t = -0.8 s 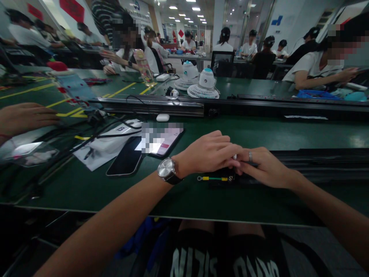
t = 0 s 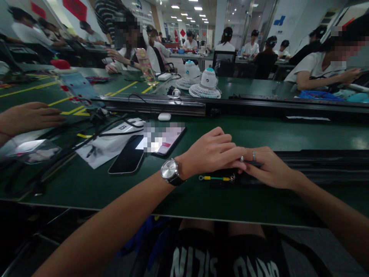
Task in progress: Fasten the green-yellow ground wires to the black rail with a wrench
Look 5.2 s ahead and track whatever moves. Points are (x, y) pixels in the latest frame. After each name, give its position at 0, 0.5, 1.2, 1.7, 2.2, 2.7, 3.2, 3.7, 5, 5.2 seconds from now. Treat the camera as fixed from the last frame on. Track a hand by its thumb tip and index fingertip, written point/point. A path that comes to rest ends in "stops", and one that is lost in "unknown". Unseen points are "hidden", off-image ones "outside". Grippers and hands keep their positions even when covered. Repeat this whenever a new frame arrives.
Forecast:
small silver wrench: (242, 160) (244, 162) (246, 161) (247, 160) (247, 159) (247, 158) (247, 157) (247, 158) (238, 145) (239, 146)
left hand: (246, 169)/(239, 157) (248, 171)/(239, 159) (249, 170)/(242, 157) (250, 170)/(242, 158) (251, 169)/(242, 158) (250, 167)/(243, 157) (246, 164)/(246, 156) (244, 163)/(247, 154) (224, 148)/(226, 149) (223, 146)/(226, 149)
right hand: (240, 166)/(240, 172) (239, 173)/(236, 172) (239, 172)/(238, 172) (240, 172)/(236, 170) (240, 171)/(238, 172) (241, 170)/(239, 174) (241, 170)/(239, 173) (241, 167)/(242, 174) (232, 151)/(228, 152) (233, 152)/(229, 152)

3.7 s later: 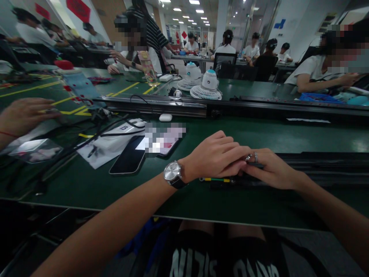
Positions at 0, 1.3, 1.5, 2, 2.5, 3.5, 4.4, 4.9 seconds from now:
small silver wrench: (248, 159) (239, 146) (240, 147) (241, 149) (241, 148) (245, 149) (234, 140) (232, 140)
left hand: (245, 164)/(248, 155) (225, 149)/(227, 151) (224, 148)/(227, 151) (225, 146)/(230, 148) (226, 145)/(233, 145) (225, 146)/(229, 147) (222, 141)/(227, 142) (224, 142)/(229, 142)
right hand: (242, 169)/(243, 176) (233, 152)/(229, 153) (234, 154)/(230, 154) (233, 154)/(230, 155) (235, 154)/(230, 156) (236, 155)/(232, 156) (229, 149)/(228, 153) (229, 149)/(226, 153)

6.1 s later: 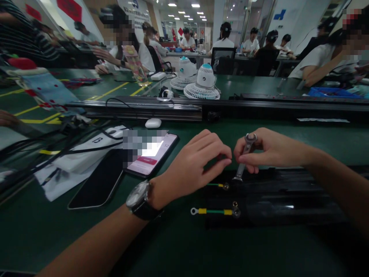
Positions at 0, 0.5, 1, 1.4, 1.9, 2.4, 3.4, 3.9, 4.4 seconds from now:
left hand: (229, 163)/(230, 163) (239, 195)/(247, 197) (239, 201)/(243, 206) (238, 200)/(242, 204) (240, 205)/(245, 209) (241, 214)/(240, 212) (230, 209)/(232, 197) (237, 218)/(225, 185) (236, 216)/(232, 178)
right hand: (237, 165)/(238, 168) (235, 171)/(232, 174) (235, 170)/(231, 172) (236, 170)/(231, 172) (237, 170)/(232, 173) (236, 170)/(232, 173) (233, 172)/(232, 173) (231, 173)/(231, 175) (236, 177)/(233, 179)

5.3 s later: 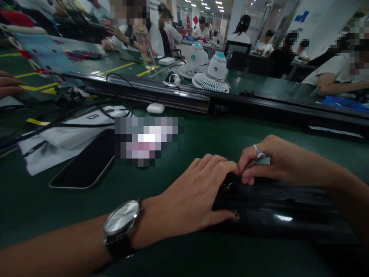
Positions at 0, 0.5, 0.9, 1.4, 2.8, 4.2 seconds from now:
small silver wrench: (253, 162) (252, 164) (250, 163) (250, 165) (242, 161) (243, 168)
left hand: (235, 220)/(239, 178) (240, 227)/(240, 177) (236, 228)/(243, 159) (234, 229)/(234, 168) (231, 222)/(238, 150) (233, 225)/(238, 150)
right hand: (243, 179)/(240, 181) (241, 182)/(242, 183) (234, 176)/(240, 180) (237, 178)/(241, 182) (234, 175)/(239, 181) (236, 182)/(233, 190)

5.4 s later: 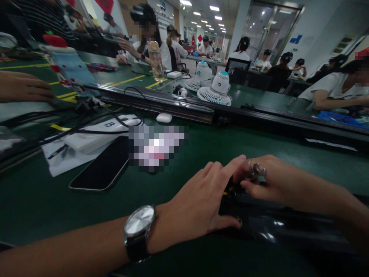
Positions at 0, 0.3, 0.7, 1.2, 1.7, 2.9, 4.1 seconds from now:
small silver wrench: (254, 173) (254, 172) (254, 172) (255, 175) (257, 174) (262, 175) (251, 166)
left hand: (238, 231)/(243, 160) (239, 232)/(244, 160) (234, 222)/(243, 160) (236, 224)/(246, 161) (235, 223)/(248, 161) (235, 222)/(251, 168) (238, 230)/(252, 163)
right hand: (245, 187)/(239, 193) (247, 185)/(242, 193) (247, 184)/(242, 192) (248, 188)/(243, 195) (247, 188)/(242, 194) (250, 193)/(243, 193) (238, 181)/(245, 190)

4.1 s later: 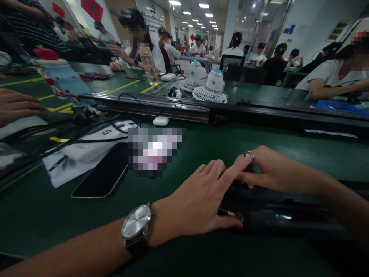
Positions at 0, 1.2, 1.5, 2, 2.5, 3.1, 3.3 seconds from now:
small silver wrench: (248, 162) (242, 166) (243, 167) (244, 168) (243, 167) (244, 171) (241, 165)
left hand: (239, 226)/(248, 159) (242, 233)/(234, 158) (241, 230)/(234, 175) (243, 235)/(233, 180) (238, 229)/(235, 177) (218, 199)/(235, 194) (211, 211)/(237, 217)
right hand: (236, 178)/(243, 186) (235, 181)/(235, 187) (235, 182)/(234, 187) (235, 182)/(234, 186) (235, 182)/(238, 188) (236, 185)/(232, 189) (234, 180)/(231, 185)

